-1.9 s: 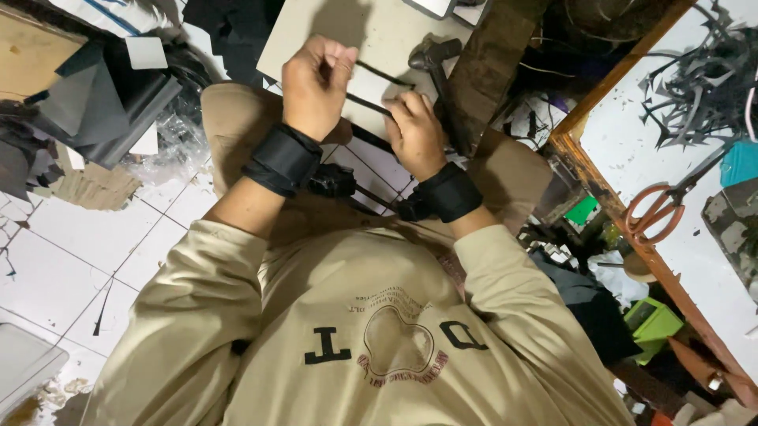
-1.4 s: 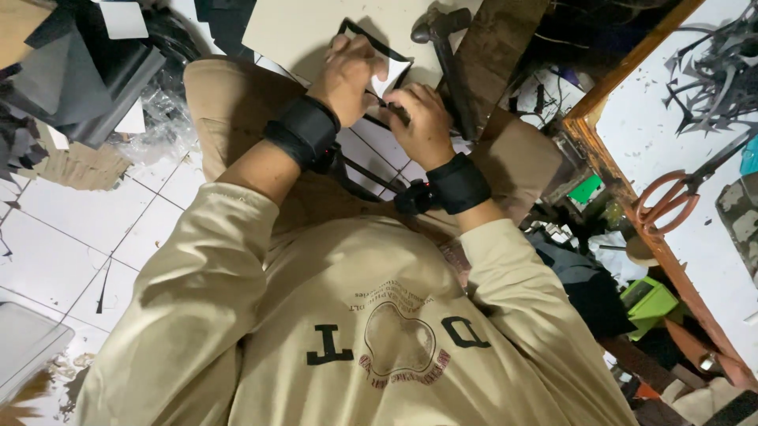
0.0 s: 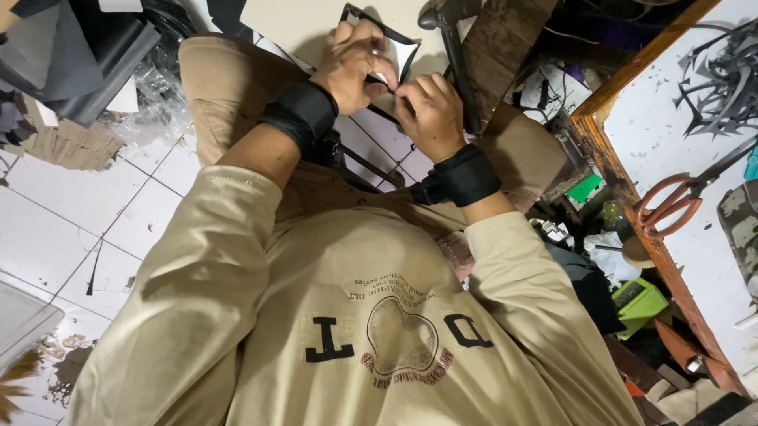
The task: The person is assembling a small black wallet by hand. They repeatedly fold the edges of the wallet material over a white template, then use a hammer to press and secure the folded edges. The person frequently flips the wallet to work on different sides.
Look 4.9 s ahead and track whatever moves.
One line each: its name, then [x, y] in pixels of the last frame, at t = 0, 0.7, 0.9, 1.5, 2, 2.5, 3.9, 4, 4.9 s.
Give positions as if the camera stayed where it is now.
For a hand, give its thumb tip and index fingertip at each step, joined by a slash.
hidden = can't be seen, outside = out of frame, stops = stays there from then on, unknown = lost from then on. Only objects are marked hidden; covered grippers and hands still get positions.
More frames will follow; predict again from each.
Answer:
left hand: [383, 96]/[391, 92] [382, 100]/[389, 86] [380, 100]/[389, 92] [383, 105]/[387, 99] [380, 102]/[384, 87] [376, 88]/[386, 69] [373, 88]/[384, 67] stops

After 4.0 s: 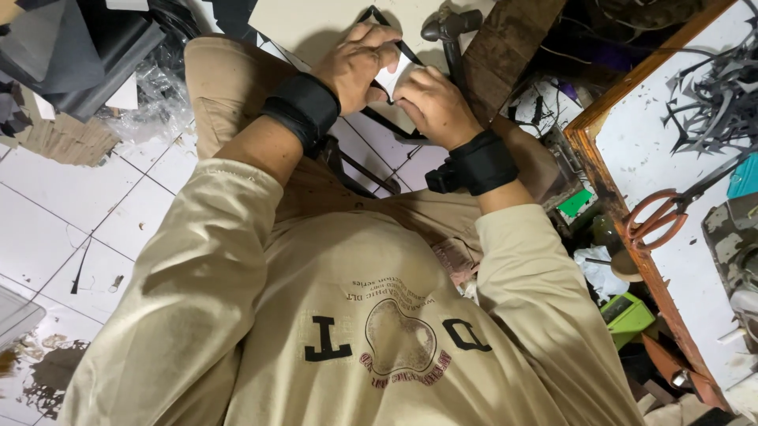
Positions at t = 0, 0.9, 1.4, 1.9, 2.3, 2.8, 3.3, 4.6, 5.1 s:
small black wallet with white template: [386, 56] [386, 52] [389, 55] [388, 56] [388, 54] [385, 59] [410, 67] [455, 94] [424, 74]
dark metal hammer: [456, 63] [456, 63] [455, 53] [423, 113] [420, 115] [432, 89] [459, 70] hidden [466, 73]
left hand: [378, 94]/[390, 68] [384, 99]/[388, 65] [382, 98]/[386, 67] [374, 85]/[388, 69] [372, 82]/[389, 71] [370, 90]/[388, 72] [396, 58]/[391, 41] [429, 84]/[424, 17] [405, 86]/[413, 80]
right hand: [400, 105]/[398, 99] [399, 96]/[399, 95] [426, 58]/[441, 40] [417, 117]/[428, 104] [405, 120]/[418, 106] [423, 102]/[436, 97] [452, 81]/[465, 58] [482, 84]/[462, 73] [432, 98]/[439, 72]

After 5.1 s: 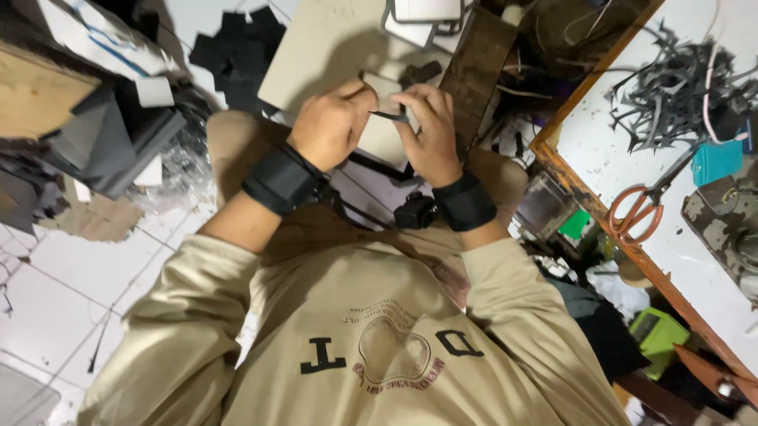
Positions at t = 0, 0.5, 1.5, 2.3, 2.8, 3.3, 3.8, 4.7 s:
small black wallet with white template: [384, 98] [367, 95] [363, 95] [362, 96] [362, 98] [360, 96] [359, 96] [364, 103]
left hand: [368, 109]/[374, 103] [359, 130]/[369, 117] [361, 136]/[364, 116] [365, 143]/[368, 137] [362, 148]/[365, 136] [365, 144]/[368, 138] [363, 145]/[367, 140] [352, 135]/[347, 115]
right hand: [395, 119]/[397, 96] [377, 142]/[375, 132] [373, 141]/[375, 131] [376, 139]/[378, 136] [374, 143]/[375, 136] [376, 140]/[375, 139] [377, 137]/[375, 136] [368, 142]/[366, 140]

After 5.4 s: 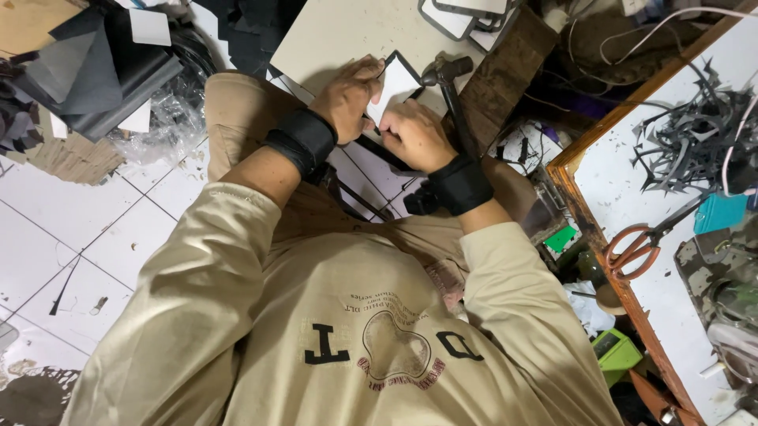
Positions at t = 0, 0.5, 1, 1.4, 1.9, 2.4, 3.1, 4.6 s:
dark metal hammer: [452, 104] [452, 104] [452, 104] [452, 104] [452, 104] [452, 104] [425, 140] [450, 118]
left hand: [369, 125]/[371, 102] [368, 127]/[370, 103] [374, 130]/[371, 100] [375, 132]/[368, 103] [378, 131]/[370, 102] [375, 132]/[367, 104] [369, 117]/[371, 105] [342, 131]/[355, 116]
right hand: [387, 134]/[387, 128] [386, 134]/[383, 132] [389, 132]/[387, 130] [390, 133]/[387, 131] [387, 126]/[387, 126] [397, 108]/[411, 90] [419, 145]/[429, 131] [435, 122]/[444, 106]

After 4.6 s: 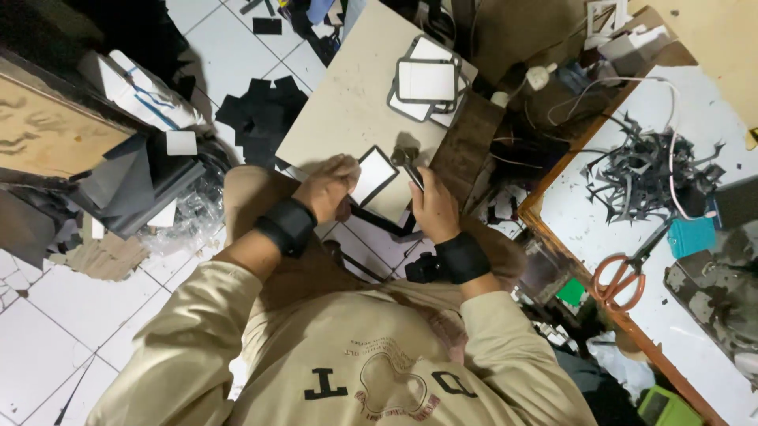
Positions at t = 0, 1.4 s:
small black wallet with white template: [370, 175] [391, 165]
left hand: [334, 199]/[345, 186] [377, 163]/[364, 127]
right hand: [410, 184]/[416, 171] [406, 168]/[423, 139]

